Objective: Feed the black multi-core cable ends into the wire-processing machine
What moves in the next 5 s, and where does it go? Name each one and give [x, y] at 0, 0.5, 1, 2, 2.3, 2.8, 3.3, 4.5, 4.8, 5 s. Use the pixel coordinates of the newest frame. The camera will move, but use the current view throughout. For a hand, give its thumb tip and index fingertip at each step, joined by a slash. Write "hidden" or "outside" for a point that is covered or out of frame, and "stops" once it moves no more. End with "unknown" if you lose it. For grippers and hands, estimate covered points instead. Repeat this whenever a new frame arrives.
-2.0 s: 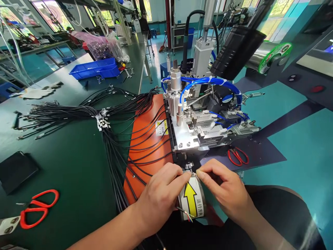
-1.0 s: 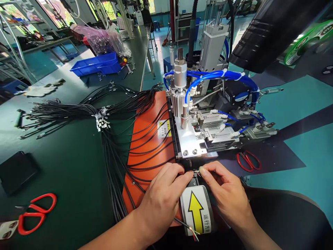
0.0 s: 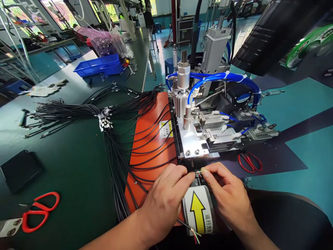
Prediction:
black multi-core cable: [196, 174] [196, 174] [195, 176] [195, 175] [194, 175] [192, 176] [193, 175] [195, 176] [194, 176] [188, 174]
black multi-core cable: [182, 222] [182, 222] [181, 223] [181, 224] [182, 223] [183, 224] [183, 224] [183, 223] [180, 230] [178, 228]
left hand: [188, 185]/[197, 176] [189, 184]/[197, 176] [190, 184]/[196, 177] [189, 183]/[195, 178] [189, 183]/[196, 177] [187, 183]/[197, 177] [186, 181]/[194, 177] [186, 182]/[194, 178] [185, 184]/[194, 177] [175, 182]/[187, 177]
right hand: [204, 171]/[201, 175] [203, 171]/[201, 175] [203, 177]/[198, 183] [206, 174]/[205, 179] [207, 177]/[202, 174] [204, 171]/[203, 175] [202, 167]/[203, 172] [206, 165]/[203, 175] stops

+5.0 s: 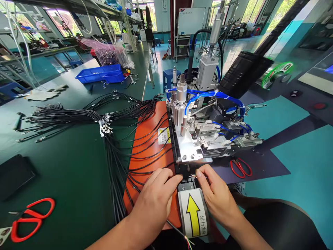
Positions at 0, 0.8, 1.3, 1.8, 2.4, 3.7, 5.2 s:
black multi-core cable: [185, 177] [185, 178] [186, 179] [153, 177] stops
black multi-core cable: [176, 228] [177, 224] [179, 228] [185, 220] [193, 188] [190, 181] [193, 186]
left hand: [173, 185]/[184, 180] [176, 183]/[184, 184] [176, 186]/[182, 183] [182, 195]/[191, 182] [190, 196]/[195, 194] [183, 189]/[187, 190] [187, 193]/[191, 194]
right hand: [198, 172]/[198, 181] [197, 172]/[197, 181] [205, 193]/[206, 202] unknown

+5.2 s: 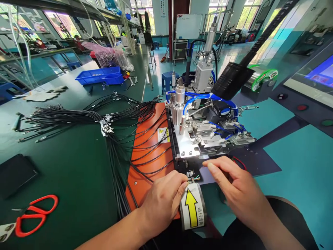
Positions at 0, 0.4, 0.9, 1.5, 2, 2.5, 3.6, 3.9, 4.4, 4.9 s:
black multi-core cable: [190, 181] [189, 179] [189, 180] [190, 182] [190, 181] [189, 180] [188, 179] [189, 180] [190, 177] [188, 173]
left hand: [184, 187]/[188, 188] [184, 185]/[187, 187] [184, 187]/[188, 187] [186, 188]/[188, 189] [186, 187]/[188, 189] [185, 186]/[187, 188] [184, 185]/[187, 188] [185, 186]/[187, 189] [180, 183]/[190, 180] [180, 180]/[189, 175]
right hand: [206, 168]/[200, 169] [202, 177]/[196, 178] [202, 178]/[196, 177] [202, 176]/[197, 178] [198, 179]/[197, 184] [200, 178]/[195, 176] [197, 176]/[196, 184] [196, 178]/[197, 186] [198, 171]/[198, 181] [196, 168]/[196, 176]

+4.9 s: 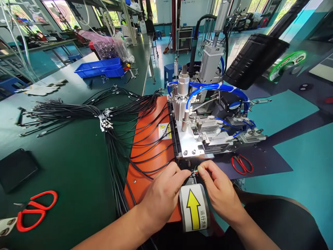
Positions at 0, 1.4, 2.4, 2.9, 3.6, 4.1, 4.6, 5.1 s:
left hand: [183, 181]/[193, 176] [182, 181]/[192, 176] [182, 180]/[191, 177] [183, 181]/[191, 178] [184, 181]/[191, 179] [182, 180]/[191, 177] [182, 180]/[190, 177] [179, 180]/[184, 179]

